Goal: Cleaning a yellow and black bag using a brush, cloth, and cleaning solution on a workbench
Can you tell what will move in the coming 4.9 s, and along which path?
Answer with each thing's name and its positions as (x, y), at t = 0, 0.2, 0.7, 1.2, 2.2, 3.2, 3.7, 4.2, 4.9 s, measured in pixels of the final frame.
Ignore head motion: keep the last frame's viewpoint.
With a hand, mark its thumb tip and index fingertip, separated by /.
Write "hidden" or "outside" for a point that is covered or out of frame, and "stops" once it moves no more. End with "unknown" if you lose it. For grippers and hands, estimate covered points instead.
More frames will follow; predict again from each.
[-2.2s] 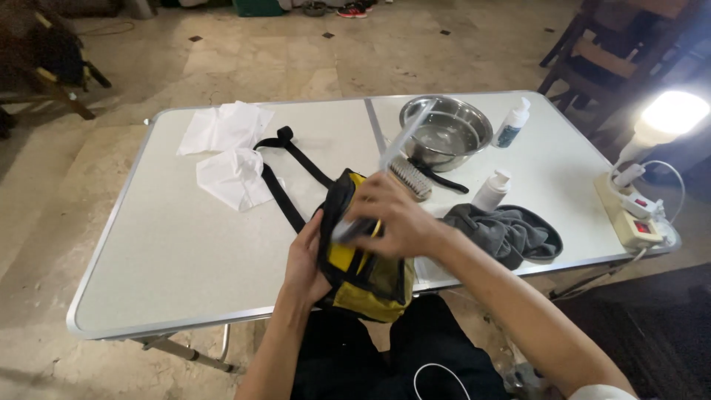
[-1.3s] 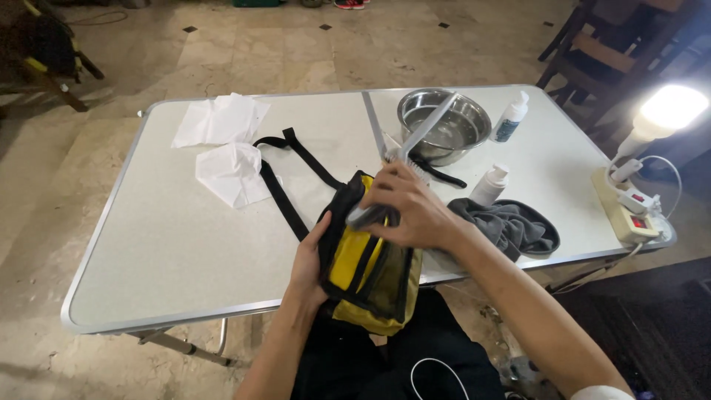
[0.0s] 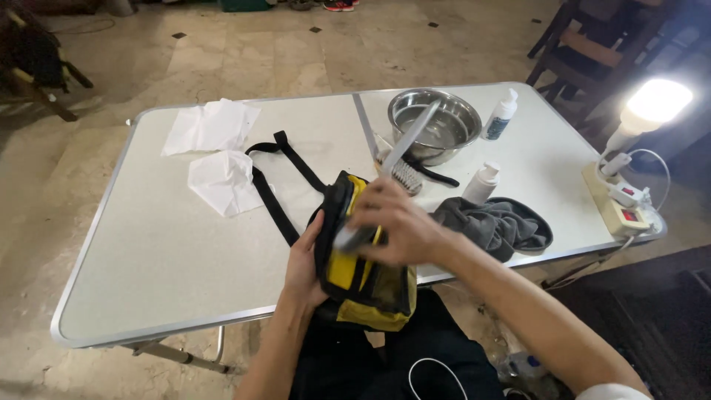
yellow and black bag: (366, 253) (365, 254) (367, 249) (366, 251) (370, 249) (375, 250) (370, 249) (356, 242) (350, 233)
long-handled grey brush: (388, 167) (407, 149) (487, 103) (535, 148) (494, 156) stops
dark grey cloth: (492, 227) (492, 227) (492, 227) (492, 227) (492, 227) (476, 230) (413, 228) (401, 247) (413, 246)
left hand: (326, 205)/(358, 215) (325, 206)/(359, 217) (327, 208)/(361, 216) (322, 214)/(355, 214) (327, 213)/(357, 212) (342, 214)/(364, 218) (337, 212)/(367, 216) (321, 205)/(359, 203) (302, 195)/(337, 193)
right hand: (348, 257)/(352, 234) (364, 225)/(365, 205) (406, 143)/(419, 130) (488, 138)/(488, 127) (521, 136)/(526, 124) (486, 197)/(487, 188) (360, 227)/(355, 212) (403, 225)/(394, 208) (407, 230)/(403, 205)

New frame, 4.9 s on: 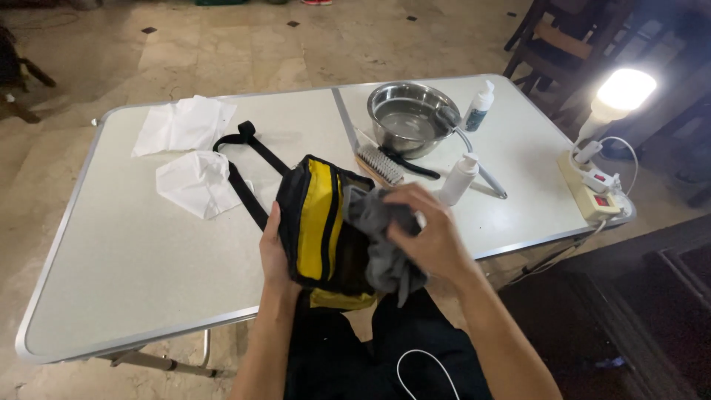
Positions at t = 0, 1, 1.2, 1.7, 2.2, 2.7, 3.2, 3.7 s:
yellow and black bag: (328, 231) (326, 239) (327, 240) (328, 238) (319, 235) (305, 190) (340, 209) (337, 211)
dark grey cloth: (387, 242) (433, 224) stops
crumpled white tissue: (197, 184) (153, 187) stops
left hand: (276, 196)/(312, 191) (220, 210)/(197, 190) (296, 220)/(291, 203) (293, 224)/(289, 206) (270, 241)/(276, 231) (274, 209)/(306, 207) (343, 229)/(359, 205) (339, 193)/(330, 165)
right hand: (385, 225)/(379, 200) (353, 261)/(350, 243) (353, 260)/(350, 241) (351, 257)/(320, 238) (346, 234)/(352, 238) (341, 226)/(341, 220) (362, 223)/(371, 190) (375, 231)/(376, 207)

